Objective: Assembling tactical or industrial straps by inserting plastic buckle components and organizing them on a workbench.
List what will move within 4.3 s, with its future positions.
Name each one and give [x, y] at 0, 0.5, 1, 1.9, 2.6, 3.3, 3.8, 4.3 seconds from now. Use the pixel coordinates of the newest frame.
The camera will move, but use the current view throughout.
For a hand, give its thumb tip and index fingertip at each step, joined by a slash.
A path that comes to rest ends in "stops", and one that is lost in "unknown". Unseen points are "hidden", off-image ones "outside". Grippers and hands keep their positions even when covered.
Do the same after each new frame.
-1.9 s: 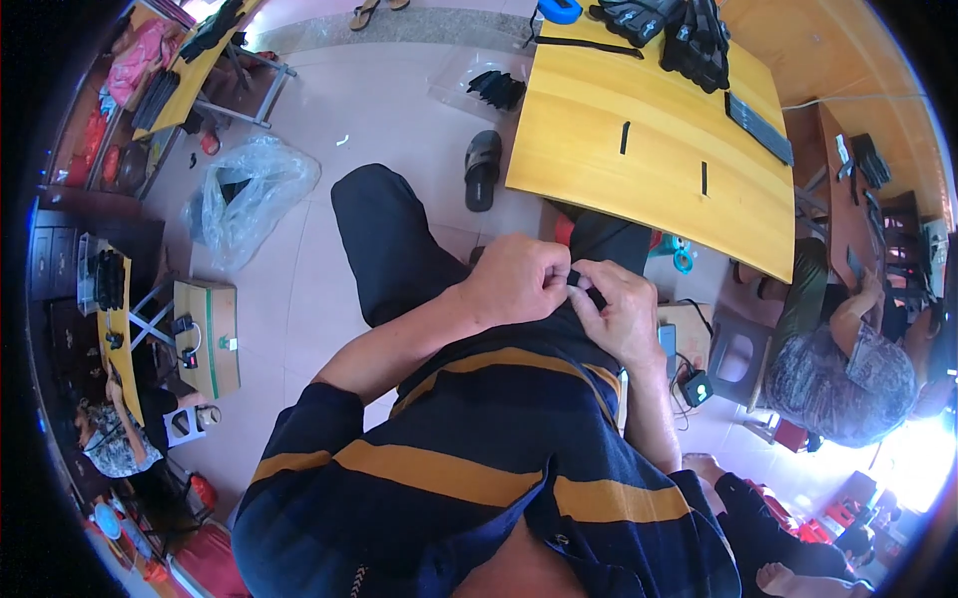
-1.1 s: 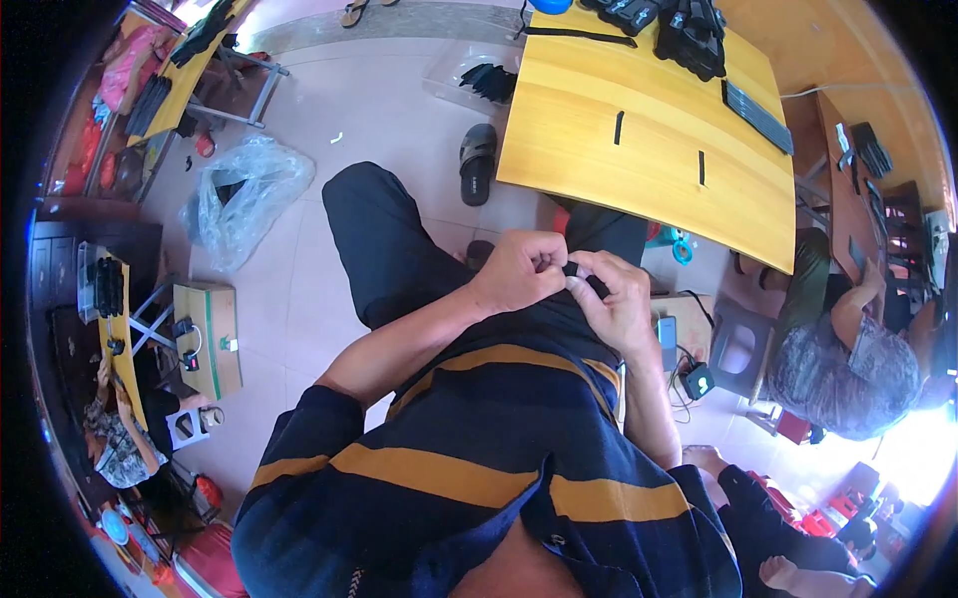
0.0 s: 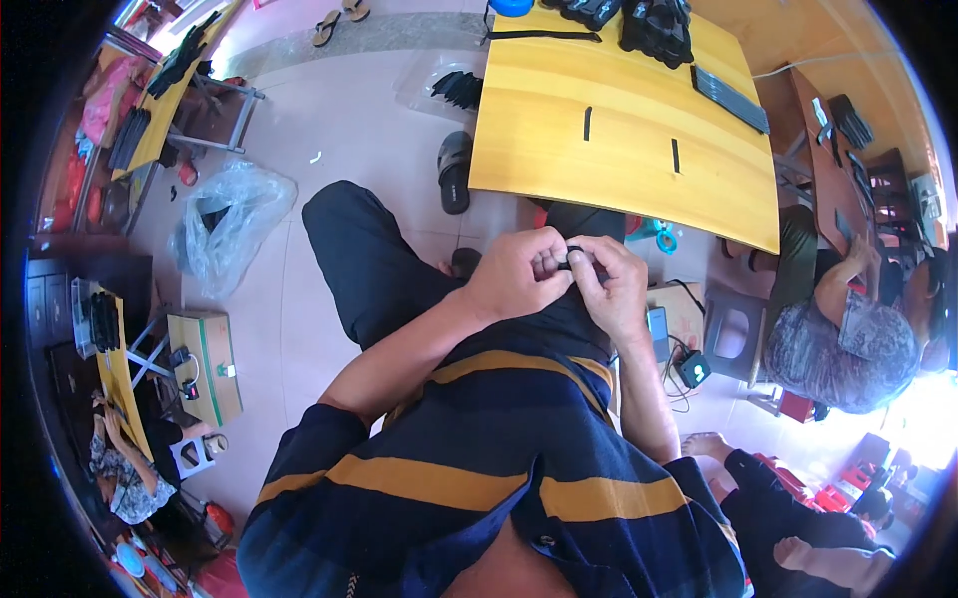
plastic sleeve of black straps: [575, 262] [582, 257] [585, 264] [624, 275] [542, 287] [537, 279] [525, 273] [560, 265]
black strap with buckle: hidden hidden hidden [240, 108] [600, 32] [560, 54] stops
left hand: [567, 270]/[557, 265] [578, 264]/[559, 263] [580, 268]/[567, 275] [172, 151]/[184, 168] [555, 15]/[555, 24] [495, 58]/[479, 75] [528, 204]/[523, 183] [562, 283]/[564, 261]
right hand: [575, 254]/[576, 244] [587, 253]/[580, 248] [584, 252]/[573, 260] [689, 277]/[673, 275] [590, 274]/[577, 279] [583, 265]/[568, 268] [576, 255]/[560, 259] [568, 275]/[573, 255]

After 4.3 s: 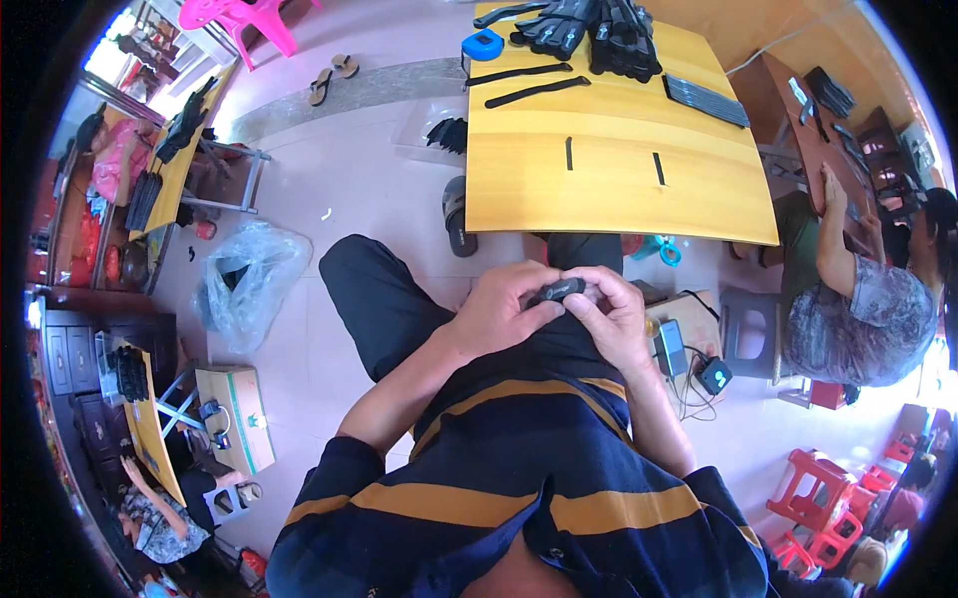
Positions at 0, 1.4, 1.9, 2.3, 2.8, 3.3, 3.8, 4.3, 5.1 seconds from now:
plastic sleeve of black straps: [557, 292] [550, 309] [550, 310] [561, 309] [571, 296] [555, 293] [544, 296] [559, 293] [636, 296]
left hand: [561, 309]/[561, 288] [536, 312]/[535, 310] [536, 316]/[530, 316] [545, 314]/[532, 316] [557, 306]/[541, 312] [546, 310]/[528, 302] [542, 310]/[533, 305] [549, 297]/[537, 302] [323, 184]/[332, 197]
right hand: [566, 300]/[569, 281] [553, 321]/[556, 301] [553, 323]/[554, 303] [558, 317]/[554, 299] [571, 300]/[563, 282] [561, 294]/[550, 280] [555, 303]/[548, 294] [561, 290]/[554, 279] [697, 288]/[686, 283]

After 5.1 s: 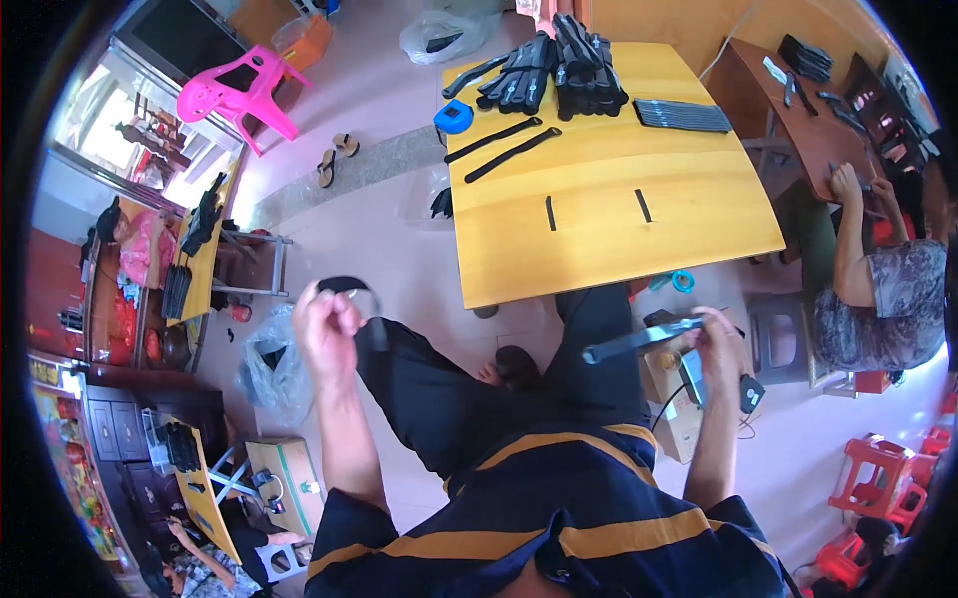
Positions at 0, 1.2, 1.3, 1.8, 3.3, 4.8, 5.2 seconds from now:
plastic sleeve of black straps: [647, 336] [557, 359] [557, 360] [557, 360] [547, 373] [561, 355] [564, 348]
black strap with buckle: [353, 289] [523, 181] [523, 181] [534, 176] stops
left hand: [325, 293]/[336, 302] [485, 199]/[486, 217] [485, 202]/[485, 221] [524, 261]/[515, 264] [540, 381]/[536, 377] [555, 365]/[542, 370] [560, 357]/[550, 361]
right hand: [707, 315]/[696, 312] [607, 322]/[593, 325] [606, 323]/[593, 326] [606, 322]/[591, 324] [548, 387]/[549, 368] [561, 357]/[553, 348] [568, 352]/[561, 343]

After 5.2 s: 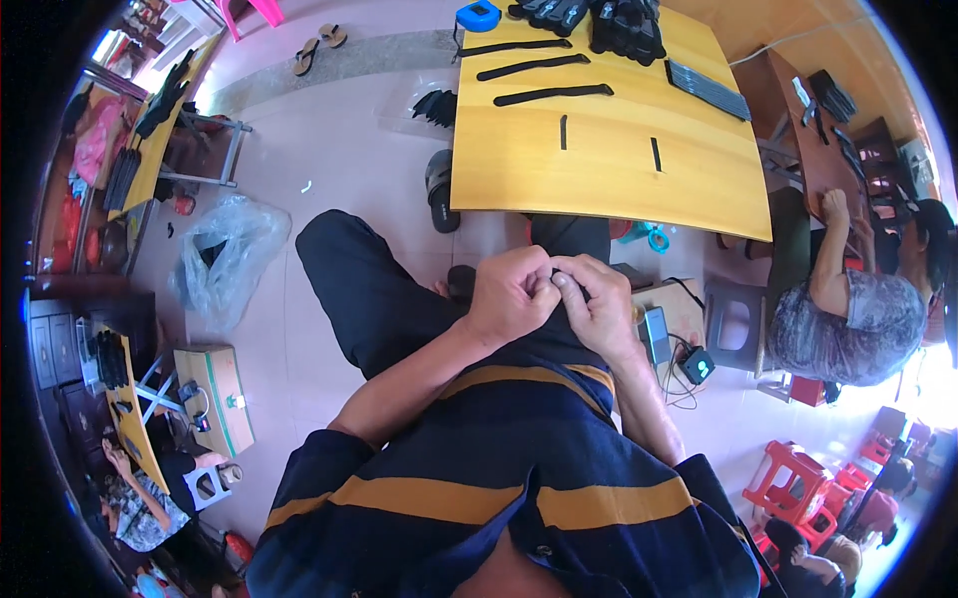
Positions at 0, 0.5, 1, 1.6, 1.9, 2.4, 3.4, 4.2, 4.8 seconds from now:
plastic sleeve of black straps: [557, 272] [551, 265] [542, 268] [541, 264] [541, 264] [537, 264] [540, 258] [604, 242] [635, 307]
black strap with buckle: hidden hidden hidden hidden hidden hidden hidden [474, 222] [330, 145]
left hand: [548, 282]/[539, 284] [545, 275]/[536, 267] [538, 276]/[530, 273] [534, 271]/[531, 265] [536, 273]/[528, 266] [531, 273]/[530, 270] [535, 265]/[523, 267] [402, 222]/[394, 224] [274, 141]/[268, 143]
right hand: [561, 277]/[555, 265] [558, 267]/[555, 256] [547, 272]/[543, 261] [549, 263]/[546, 254] [548, 265]/[545, 256] [546, 267]/[543, 258] [542, 264]/[541, 254] [672, 248]/[663, 244] [707, 297]/[697, 294]

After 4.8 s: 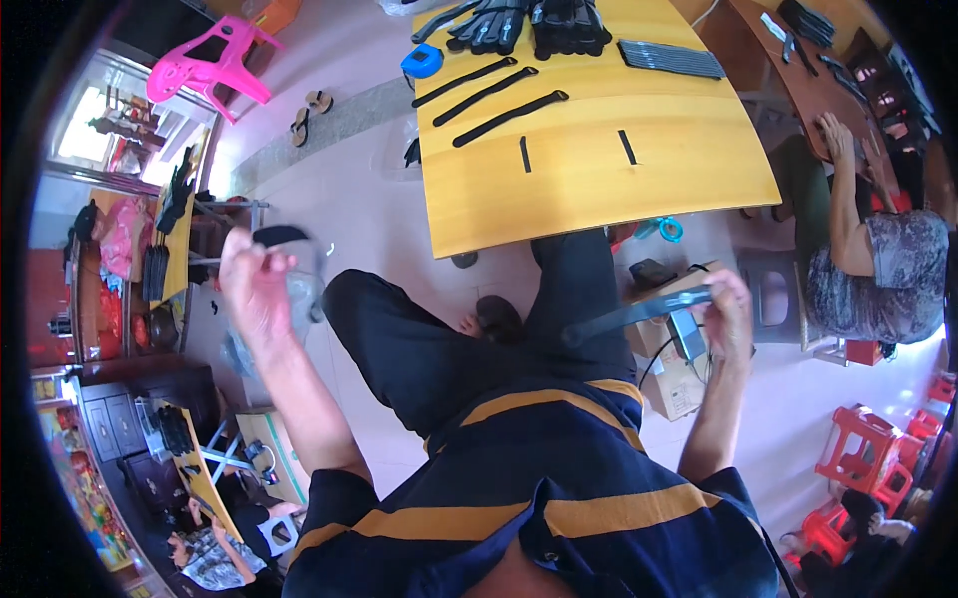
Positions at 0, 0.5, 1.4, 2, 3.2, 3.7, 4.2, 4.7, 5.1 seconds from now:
plastic sleeve of black straps: [641, 311] [548, 340] [558, 310] [550, 283] [536, 315] [524, 315] [536, 312] [538, 305] [525, 321]
black strap with buckle: [296, 242] [674, 48] [668, 96] stops
left hand: [257, 246]/[253, 248] [648, 32]/[645, 36] [599, 105]/[598, 105] [556, 301]/[558, 279] [522, 326]/[519, 321] [512, 321]/[510, 321] [521, 317]/[510, 317] [524, 314]/[518, 316] [523, 300]/[516, 305]
right hand: [715, 284]/[704, 283] [593, 306]/[582, 307] [602, 284]/[590, 284] [577, 275]/[567, 265] [537, 327]/[538, 305] [527, 324]/[526, 306] [531, 322]/[522, 301] [540, 304]/[529, 298] [544, 285]/[533, 281]

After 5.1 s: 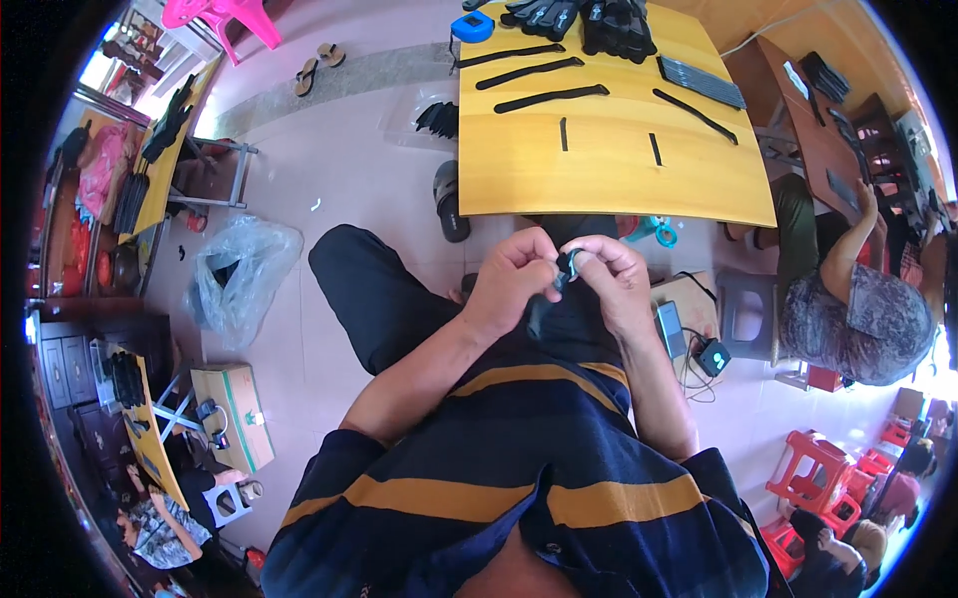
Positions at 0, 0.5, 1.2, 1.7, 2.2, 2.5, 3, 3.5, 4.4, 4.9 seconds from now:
plastic sleeve of black straps: [554, 287] [554, 292] [581, 258] [577, 262] [575, 263] [573, 263] [571, 265] [566, 264] [556, 259] [573, 256]
left hand: [556, 265]/[550, 270] [581, 256]/[557, 274] [576, 268]/[566, 268] [568, 269]/[559, 268] [563, 268]/[555, 266] [561, 272]/[555, 271] [559, 268]/[552, 270] [556, 270]/[545, 272] [547, 263]/[541, 267] [566, 261]/[556, 268]
right hand: [577, 255]/[567, 250] [591, 247]/[578, 246] [588, 251]/[590, 243] [582, 258]/[585, 251] [581, 257]/[584, 253] [579, 261]/[582, 254] [573, 266]/[576, 262] [572, 262]/[584, 254] [562, 258]/[567, 254] [581, 255]/[587, 251]

